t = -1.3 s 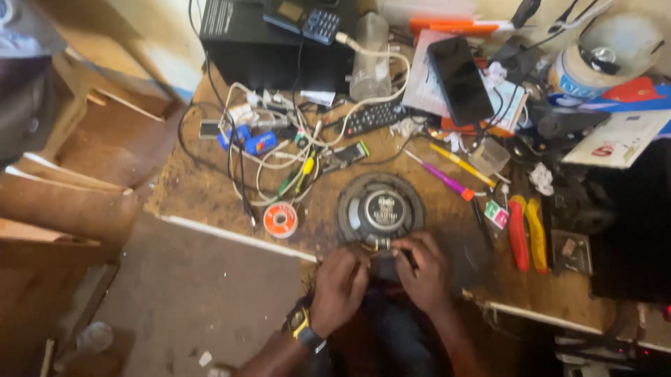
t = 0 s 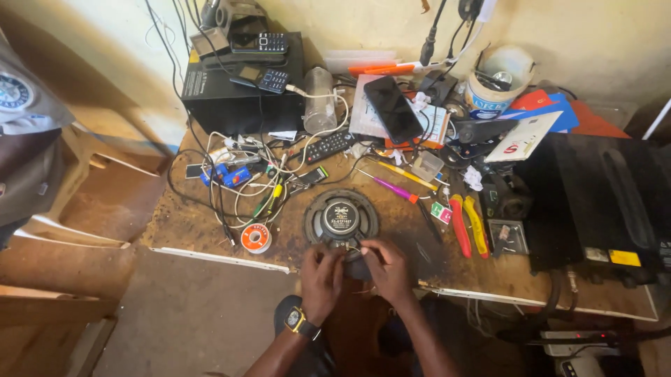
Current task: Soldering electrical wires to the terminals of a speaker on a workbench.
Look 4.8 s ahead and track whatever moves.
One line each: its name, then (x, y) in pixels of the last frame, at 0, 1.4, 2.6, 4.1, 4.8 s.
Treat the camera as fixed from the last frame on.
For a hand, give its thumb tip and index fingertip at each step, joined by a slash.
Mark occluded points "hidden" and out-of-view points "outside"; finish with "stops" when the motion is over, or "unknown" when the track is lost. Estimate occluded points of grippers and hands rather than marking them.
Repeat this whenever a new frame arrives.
black-handled soldering iron: hidden hidden (581, 351) (413, 285) (391, 258)
thin red wire: hidden hidden (419, 271) (360, 278) hidden
left hand: (339, 258)/(340, 250) (559, 290)/(561, 291) (469, 283)/(474, 285) (348, 252)/(347, 248) (350, 255)/(348, 248)
right hand: (365, 250)/(361, 244) outside outside/(601, 353) (417, 291)/(417, 279) (376, 268)/(387, 250)

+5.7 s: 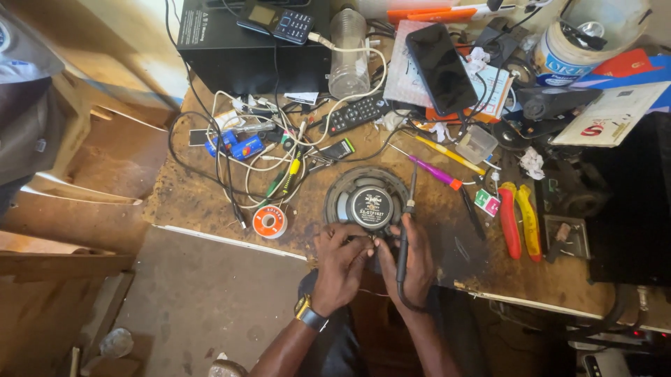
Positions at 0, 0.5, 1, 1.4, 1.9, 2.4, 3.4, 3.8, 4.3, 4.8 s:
black-handled soldering iron: (406, 232) (405, 233) (405, 231) (403, 232) (417, 241) (408, 292) (335, 262) (333, 257) (337, 257) (339, 256)
metal nail clipper: (318, 161) (318, 161) (318, 161) (318, 161) (318, 161) (318, 161) (318, 161) (357, 182) (417, 213) (404, 251)
thin red wire: (371, 292) hidden hidden hidden (374, 303) (353, 315) (353, 315) (353, 315) (353, 315) hidden
left hand: (369, 245)/(373, 249) (376, 251)/(373, 246) (367, 244)/(371, 248) (366, 244)/(374, 252) (368, 249)/(363, 238) (404, 309)/(400, 321) (342, 260)/(350, 266) (346, 257)/(345, 264) (353, 251)/(355, 252) (353, 254)/(354, 249)
right hand: (378, 240)/(405, 215) (386, 240)/(403, 218) (377, 239)/(404, 215) (378, 240)/(403, 215) (401, 251)/(415, 226) (408, 323)/(420, 286) (341, 198)/(336, 191) (335, 162)/(325, 164) (398, 229)/(426, 184) (395, 258)/(402, 244)

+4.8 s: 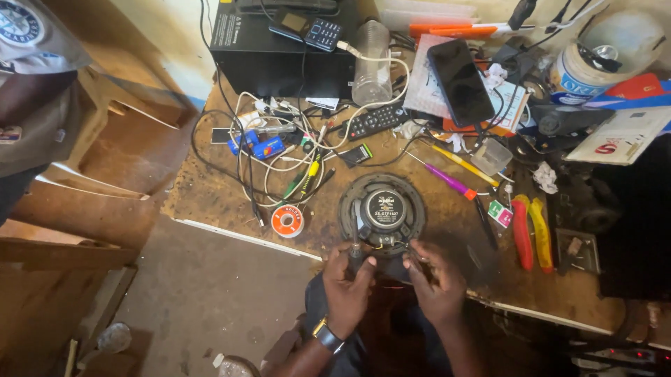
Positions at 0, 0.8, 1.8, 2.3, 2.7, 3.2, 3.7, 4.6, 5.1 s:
metal nail clipper: (415, 258) (401, 259) (399, 258) (400, 258) (403, 260) (402, 263) (404, 264) (396, 262) (446, 234)
left hand: (369, 257)/(370, 253) (375, 260)/(376, 259) (374, 259)/(376, 257) (375, 260)/(376, 259) (375, 259)/(377, 259) (375, 260)/(377, 258) (376, 260)/(378, 259) (379, 261)/(380, 261) (380, 262)/(378, 271)
right hand: (409, 263)/(417, 250) (397, 264)/(405, 255) (396, 265)/(399, 256) (400, 260)/(400, 257) (401, 261)/(404, 257) (397, 264)/(402, 259) (399, 263)/(410, 268) (412, 277)/(406, 271) (439, 254)/(448, 242)

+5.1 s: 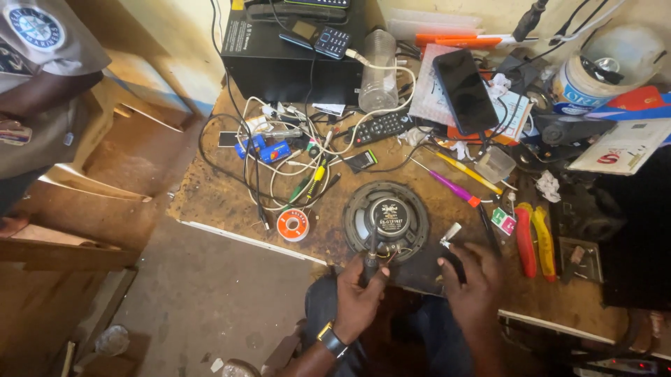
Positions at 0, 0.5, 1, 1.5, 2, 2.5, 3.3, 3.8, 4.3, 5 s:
metal nail clipper: (451, 240) (456, 240) (456, 240) (456, 240) (456, 240) (456, 240) (468, 251) (500, 262) (460, 261) (458, 263)
right hand: (443, 259)/(452, 247) (399, 260)/(394, 256) (408, 282)/(409, 281) (422, 270)/(426, 274) (410, 272)/(408, 258) (447, 263)/(439, 252) (483, 266)/(478, 263) (512, 266)/(506, 271) (464, 271)/(462, 252) (448, 269)/(459, 246)

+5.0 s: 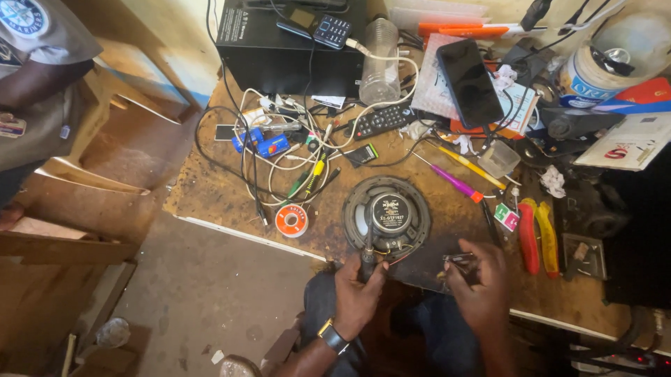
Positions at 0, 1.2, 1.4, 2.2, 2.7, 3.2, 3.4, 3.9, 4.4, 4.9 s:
metal nail clipper: (459, 260) (395, 251) (395, 251) (387, 250) (393, 250) (385, 249) (383, 249) (389, 251) stops
left hand: (383, 263)/(377, 271) (384, 262)/(384, 262) (383, 262)/(383, 264) (383, 262)/(382, 261) (383, 261)/(382, 257) (381, 260)/(376, 272) (381, 260)/(382, 260) (382, 260)/(379, 263) (378, 259)/(378, 259) (382, 259)/(381, 268)
right hand: (449, 266)/(461, 242) (398, 258)/(392, 237) (399, 260)/(393, 239) (396, 254)/(387, 248) (394, 260)/(391, 242) (389, 254)/(385, 245) (391, 248)/(389, 246) (396, 257)/(386, 245) (392, 254)/(386, 239) (390, 261)/(385, 242)

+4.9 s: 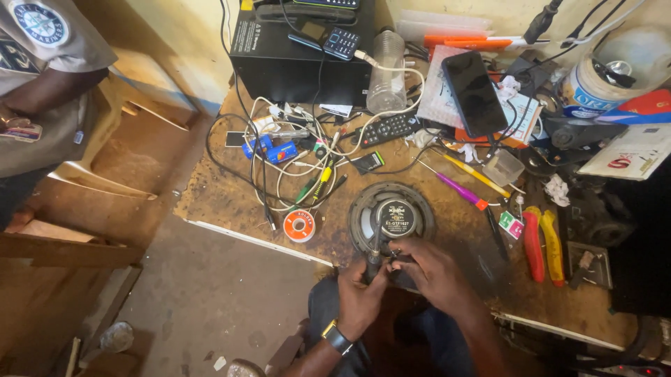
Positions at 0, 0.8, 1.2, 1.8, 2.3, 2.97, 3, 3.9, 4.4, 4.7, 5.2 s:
left hand: (389, 263)/(388, 273) (381, 260)/(383, 268) (381, 258)/(384, 264) (385, 262)/(388, 262) (385, 261)/(381, 274) (386, 262)/(387, 262) (386, 262)/(387, 262) (387, 263)/(390, 263) (380, 264)/(383, 272) (386, 263)/(383, 271) (384, 261)/(383, 256)
right hand: (397, 265)/(392, 247) (397, 251)/(393, 246) (400, 263)/(396, 247) (397, 260)/(393, 250) (407, 264)/(398, 252) (408, 274)/(397, 260) (409, 275)/(397, 261) (400, 261)/(393, 266) (403, 266)/(402, 248) (400, 266)/(398, 247) (399, 262)/(396, 244)

